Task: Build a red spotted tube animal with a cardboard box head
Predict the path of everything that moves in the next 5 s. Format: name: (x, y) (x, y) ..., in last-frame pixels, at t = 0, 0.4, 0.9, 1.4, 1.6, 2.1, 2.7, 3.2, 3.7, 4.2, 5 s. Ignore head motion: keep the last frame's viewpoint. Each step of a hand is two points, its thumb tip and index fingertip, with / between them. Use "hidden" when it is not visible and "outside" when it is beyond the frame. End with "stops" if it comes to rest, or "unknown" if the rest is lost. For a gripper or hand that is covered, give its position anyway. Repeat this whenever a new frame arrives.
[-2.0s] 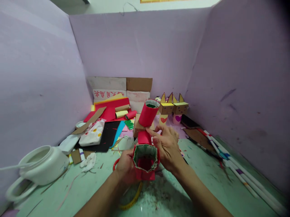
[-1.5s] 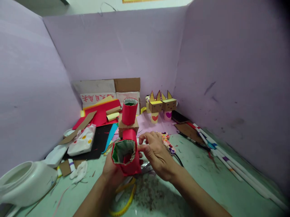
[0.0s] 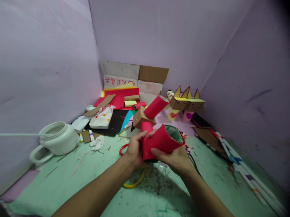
red spotted tube animal with box head: (146, 128) (144, 127) (146, 126) (145, 125) (146, 126) (145, 126) (145, 125) (141, 121) stops
red paper tube leg: (164, 141) (177, 138) (169, 140) (163, 144) (162, 144) (161, 146) (161, 146) (163, 149) (158, 149) stops
left hand: (149, 133)/(153, 135) (146, 132)/(152, 134) (146, 130)/(158, 130) (144, 130)/(154, 132) (144, 130)/(154, 132) (144, 129)/(154, 131) (144, 130)/(155, 132) (144, 127)/(144, 123) (143, 126)/(145, 127) stops
right hand: (151, 148)/(155, 139) (165, 139)/(168, 128) (156, 146)/(159, 135) (150, 149)/(158, 135) (150, 150)/(158, 136) (149, 151)/(156, 137) (147, 153)/(156, 136) (164, 159)/(173, 124) (155, 151)/(157, 130) (155, 150)/(154, 129) (154, 159)/(162, 123)

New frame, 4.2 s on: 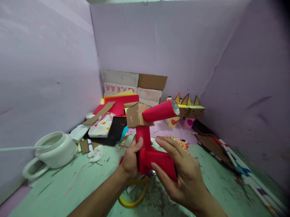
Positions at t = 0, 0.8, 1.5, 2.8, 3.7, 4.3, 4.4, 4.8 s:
red spotted tube animal with box head: (143, 130) (142, 130) (138, 128) (161, 112) (151, 124) (149, 128) stops
red paper tube leg: (161, 164) (161, 163) (124, 145) (137, 129) (130, 138) (130, 141) stops
left hand: (145, 137)/(146, 134) (143, 135)/(146, 134) (133, 132)/(143, 137) (153, 121)/(158, 110) (133, 139)/(129, 127) (133, 146)/(131, 134) (132, 147)/(131, 134) (114, 135)/(111, 124)
right hand: (157, 163)/(155, 140) (156, 175)/(163, 134) (166, 142)/(162, 144) (178, 124)/(178, 104) (169, 134)/(167, 117) (168, 140)/(170, 117) (169, 140)/(173, 117) (204, 137)/(202, 133)

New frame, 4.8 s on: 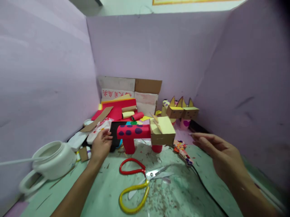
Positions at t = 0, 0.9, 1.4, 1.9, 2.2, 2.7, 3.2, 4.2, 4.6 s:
floral patterned glue gun: (182, 151) (181, 140) (205, 108) (182, 104) (177, 103) (175, 104) (174, 105) (199, 119) (186, 143)
left hand: (113, 141)/(110, 130) (104, 135)/(98, 131) (101, 134)/(96, 132) (102, 135)/(98, 133) (110, 135)/(104, 130) (133, 145)/(128, 141) stops
right hand: (198, 138)/(197, 134) (180, 144)/(185, 151) (201, 127)/(201, 127) (185, 115)/(176, 113) (181, 114)/(175, 114) (181, 115)/(177, 115) (181, 116)/(181, 116) (192, 127)/(193, 129) (188, 139)/(190, 148)

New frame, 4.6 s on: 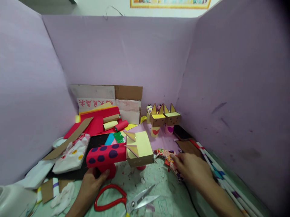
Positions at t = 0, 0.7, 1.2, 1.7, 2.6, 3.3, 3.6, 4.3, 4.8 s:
right hand: (171, 152)/(174, 162) (129, 135)/(126, 134) (132, 133)/(129, 133) (133, 133)/(130, 133) (133, 134)/(129, 131) (137, 150)/(131, 149) (137, 150)/(131, 149) (125, 136)/(123, 131) (156, 157)/(148, 128)

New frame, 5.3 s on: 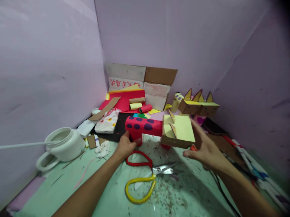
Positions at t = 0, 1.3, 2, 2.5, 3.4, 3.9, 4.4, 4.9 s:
red spotted tube animal with box head: (159, 128) (163, 112) (163, 113) (164, 113) (164, 114) (173, 112) (165, 114) (164, 115)
red paper tube leg: (136, 139) (144, 122) (145, 123) (144, 123) (142, 122) stops
left hand: (141, 139)/(137, 132) (147, 124)/(145, 118) (147, 126)/(144, 116) (147, 126)/(144, 118) (145, 126)/(143, 118) stops
right hand: (182, 154)/(187, 118) (180, 118)/(180, 106) (180, 121)/(181, 106) (179, 121)/(178, 110) (179, 122)/(179, 110) (188, 121)/(189, 110) (180, 123)/(180, 109) (178, 124)/(178, 110)

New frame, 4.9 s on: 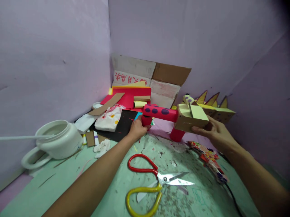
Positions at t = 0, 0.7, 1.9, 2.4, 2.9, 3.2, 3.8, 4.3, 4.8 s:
floral patterned glue gun: (208, 158) (208, 158) (207, 157) (175, 142) (132, 121) (119, 109) (125, 115) (127, 118) (128, 117)
left hand: (150, 127)/(146, 117) (152, 127)/(146, 118) (132, 109)/(133, 105) (133, 111)/(136, 111) (130, 124)/(147, 130) (119, 109)/(122, 115) (126, 120)/(125, 123) (127, 118)/(126, 123) (128, 118)/(127, 123)
right hand: (191, 128)/(190, 113) (189, 127)/(191, 115) (206, 165)/(213, 169) unknown

